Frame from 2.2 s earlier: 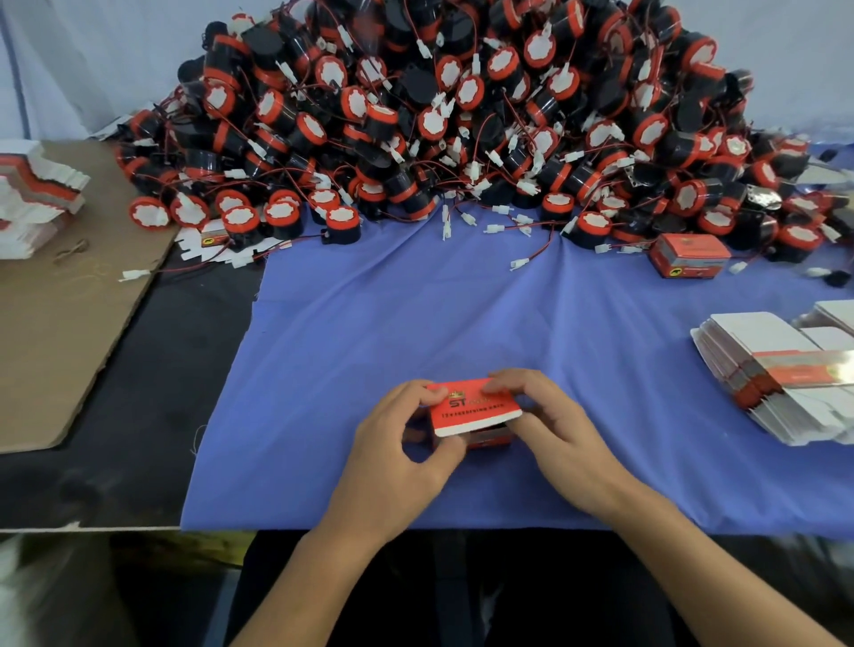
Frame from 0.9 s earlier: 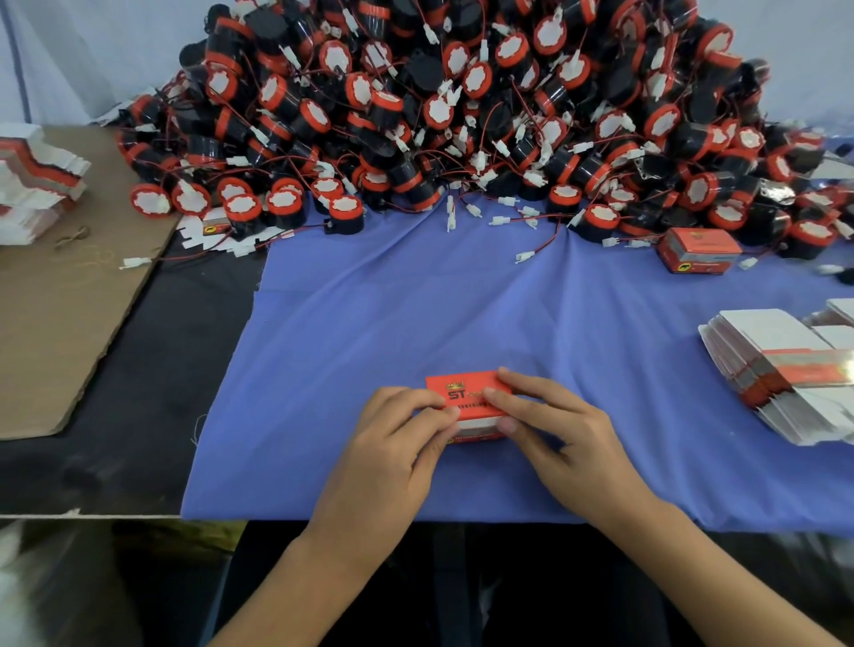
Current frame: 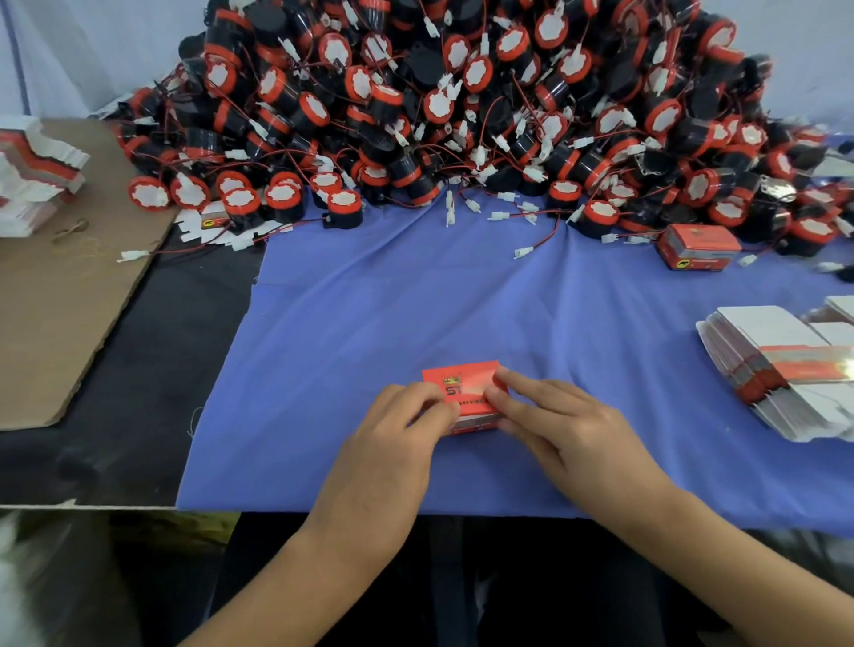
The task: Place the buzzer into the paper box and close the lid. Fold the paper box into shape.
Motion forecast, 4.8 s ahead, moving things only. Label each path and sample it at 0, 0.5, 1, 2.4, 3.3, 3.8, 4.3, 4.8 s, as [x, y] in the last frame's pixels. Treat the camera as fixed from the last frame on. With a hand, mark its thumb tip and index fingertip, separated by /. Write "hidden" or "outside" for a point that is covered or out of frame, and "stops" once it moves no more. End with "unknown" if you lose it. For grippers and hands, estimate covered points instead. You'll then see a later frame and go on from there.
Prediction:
red paper box: [464, 395] [469, 397] [642, 259] [715, 212] stops
red paper box: [798, 359] [798, 359] [798, 359] [823, 364] [667, 341] [467, 382] [452, 387] [453, 386]
left hand: [433, 435]/[450, 416] [442, 418]/[428, 383] [609, 301]/[637, 239] [828, 399]/[793, 394] [626, 396]/[642, 354] [451, 445]/[480, 402] [439, 473]/[421, 348] [421, 441]/[414, 321]
right hand: [505, 415]/[493, 385] [505, 443]/[515, 378] [674, 292]/[695, 236] [821, 416]/[825, 396] [709, 394]/[761, 332] [472, 450]/[494, 395] [466, 474]/[498, 328] [474, 429]/[476, 360]

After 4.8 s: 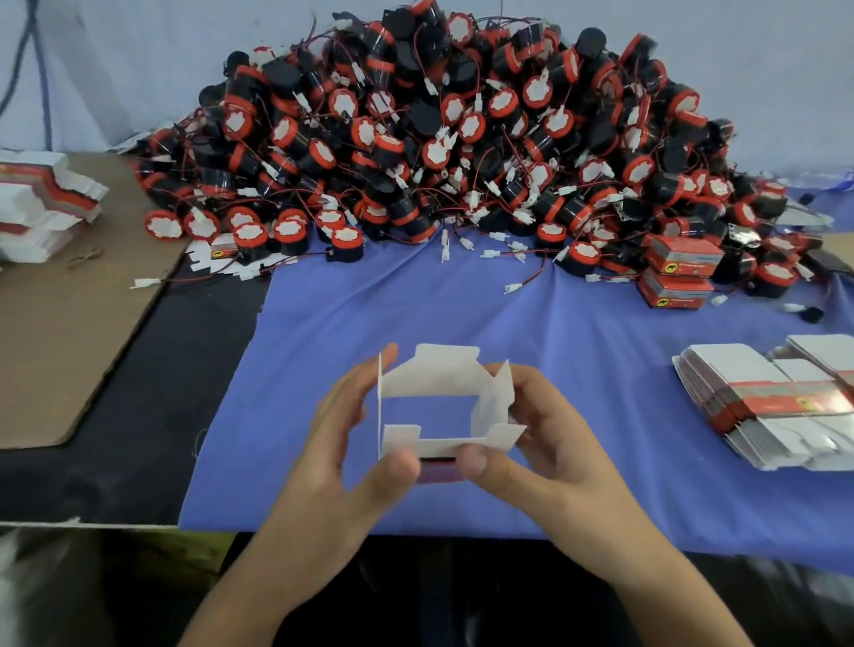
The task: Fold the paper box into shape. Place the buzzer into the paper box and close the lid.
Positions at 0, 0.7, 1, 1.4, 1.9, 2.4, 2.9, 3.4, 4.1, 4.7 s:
red paper box: [443, 411] [444, 427] [446, 434] [440, 442] [440, 444] [440, 445] [484, 496] [488, 402] [469, 438] [469, 438]
left hand: [415, 455]/[409, 352] [425, 423]/[441, 387] [412, 397]/[438, 367] [413, 420]/[436, 404] [415, 446]/[445, 411] [434, 439]/[439, 393] [468, 517]/[478, 393] [475, 454]/[387, 315] [393, 401]/[401, 376] [407, 233]/[400, 216]
right hand: [460, 449]/[463, 387] [482, 411]/[443, 381] [479, 405]/[449, 373] [468, 424]/[439, 406] [467, 457]/[447, 415] [466, 442]/[441, 407] [552, 396]/[471, 422] [485, 449]/[491, 387] [555, 369]/[528, 352] [414, 230]/[418, 198]

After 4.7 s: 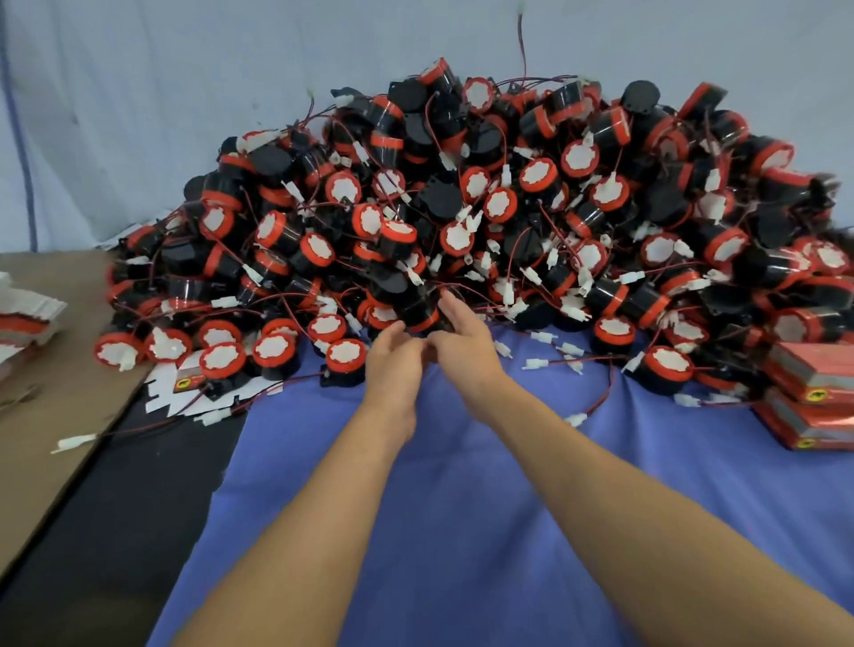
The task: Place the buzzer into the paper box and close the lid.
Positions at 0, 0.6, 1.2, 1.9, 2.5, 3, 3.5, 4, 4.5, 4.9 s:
red paper box: outside outside outside [518, 640] [501, 641] [503, 634] [505, 629] [506, 633] [509, 632] [503, 638]
black and red wired buzzer: [419, 313] [451, 329] outside outside hidden hidden hidden hidden outside hidden
left hand: [425, 346]/[416, 321] [430, 315]/[430, 322] outside/[534, 622] outside outside outside outside outside outside outside
right hand: [433, 341]/[438, 296] [479, 302]/[460, 316] [811, 529]/[780, 573] outside outside outside outside outside outside outside

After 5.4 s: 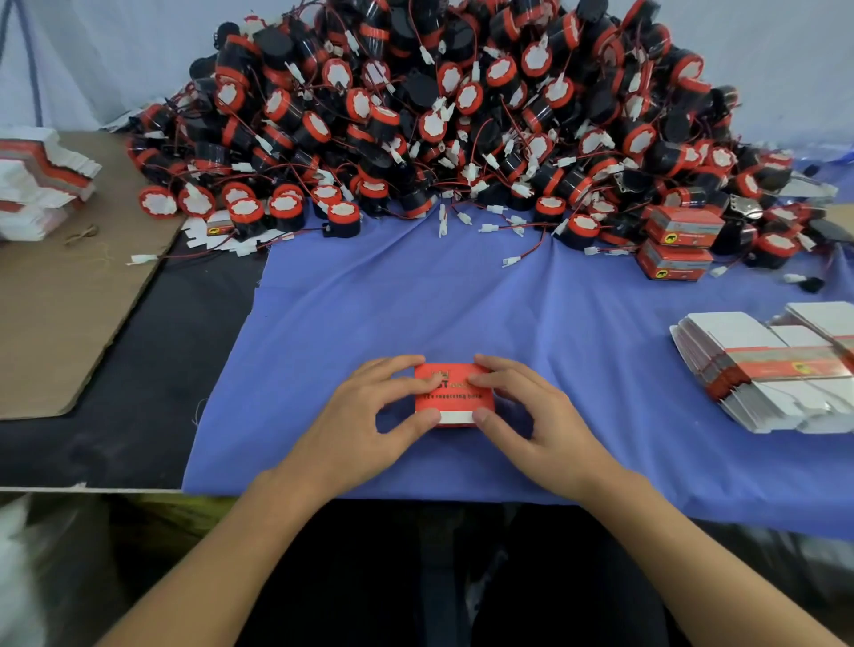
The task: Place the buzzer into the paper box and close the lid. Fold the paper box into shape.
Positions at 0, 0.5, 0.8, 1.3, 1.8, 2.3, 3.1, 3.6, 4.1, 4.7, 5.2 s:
red paper box: [454, 395] [452, 398] [451, 396] [449, 394] [450, 398] [605, 287] [691, 199] [654, 192] stops
red paper box: [774, 363] [774, 363] [774, 363] [774, 363] [774, 363] [774, 363] [774, 363] [775, 351] [770, 341] [577, 297] [445, 328]
left hand: [438, 412]/[439, 375] [429, 388]/[435, 373] [428, 399]/[431, 389] [429, 412]/[426, 395] [416, 417]/[419, 388] [573, 316]/[597, 266] [660, 225]/[671, 180] [770, 352]/[714, 358] [748, 350]/[751, 361] [563, 305]/[558, 304] [469, 349]/[467, 334]
right hand: [480, 407]/[470, 376] [482, 390]/[462, 370] [485, 398]/[465, 380] [481, 409]/[464, 382] [483, 442]/[477, 374] [633, 319]/[638, 260] [713, 232]/[740, 179] [772, 372]/[769, 357] [807, 383]/outside [594, 354]/[654, 302] [436, 405]/[462, 339]

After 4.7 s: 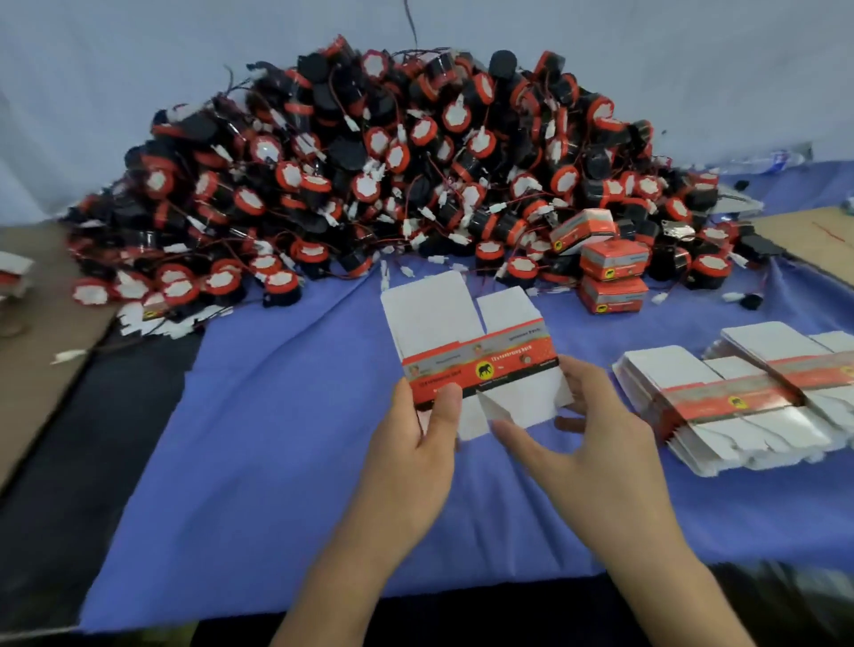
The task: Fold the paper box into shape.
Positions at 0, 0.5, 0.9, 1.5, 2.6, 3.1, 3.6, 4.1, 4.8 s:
red paper box: [476, 363] [344, 416] [345, 397] [341, 451] [316, 476] [324, 462] [319, 467] [320, 474] [330, 456]
left hand: [451, 381]/[456, 375] [363, 439]/[364, 420] [343, 493]/[228, 367] [307, 512]/[275, 434] [270, 504]/[256, 439] [291, 498]/[257, 447] [269, 491]/[262, 432] [278, 487]/[242, 449] [281, 491]/[241, 443]
right hand: [492, 427]/[542, 366] [314, 519]/[344, 435] [359, 399]/[358, 383] [377, 375]/[326, 387] [330, 460]/[299, 419] [347, 481]/[348, 465] [327, 463]/[333, 419] [323, 487]/[325, 431] [306, 511]/[398, 402]

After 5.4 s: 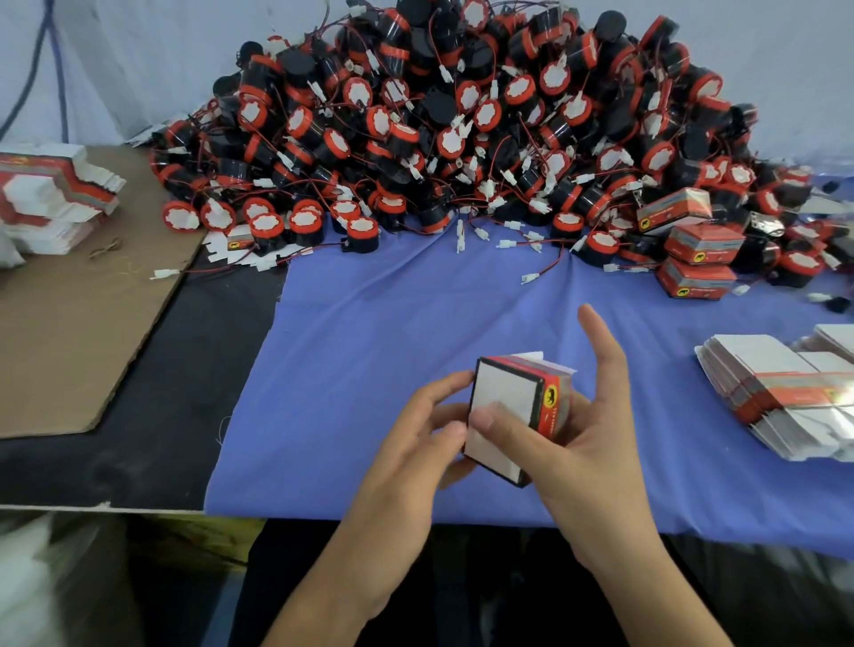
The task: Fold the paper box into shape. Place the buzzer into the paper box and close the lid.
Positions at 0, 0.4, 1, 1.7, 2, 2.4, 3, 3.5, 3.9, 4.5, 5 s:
red paper box: [516, 416] [469, 388] [469, 399] [469, 399] [469, 399] [469, 399] [469, 399] [476, 395] [467, 384] stops
black and red wired buzzer: [362, 233] [362, 233] [362, 233] [365, 216] [361, 217] [395, 220] [476, 305] [478, 367] [464, 379] [461, 379] [457, 379]
left hand: [465, 422]/[485, 379] [475, 428]/[449, 360] [456, 441]/[426, 374] [370, 247]/[377, 226] [370, 238]/[347, 212] [412, 244]/[392, 218] [457, 360]/[479, 307] [448, 414]/[471, 390] [453, 414]/[462, 381] [429, 425]/[481, 371] [452, 411]/[445, 396]
right hand: [472, 422]/[574, 302] [451, 472]/[489, 333] [537, 448]/[515, 390] [397, 243]/[387, 216] [383, 247]/[365, 219] [437, 257]/[424, 233] [544, 244]/[545, 247] [489, 346]/[499, 356] [493, 322]/[502, 327] [471, 359]/[477, 351] [466, 358]/[474, 347]

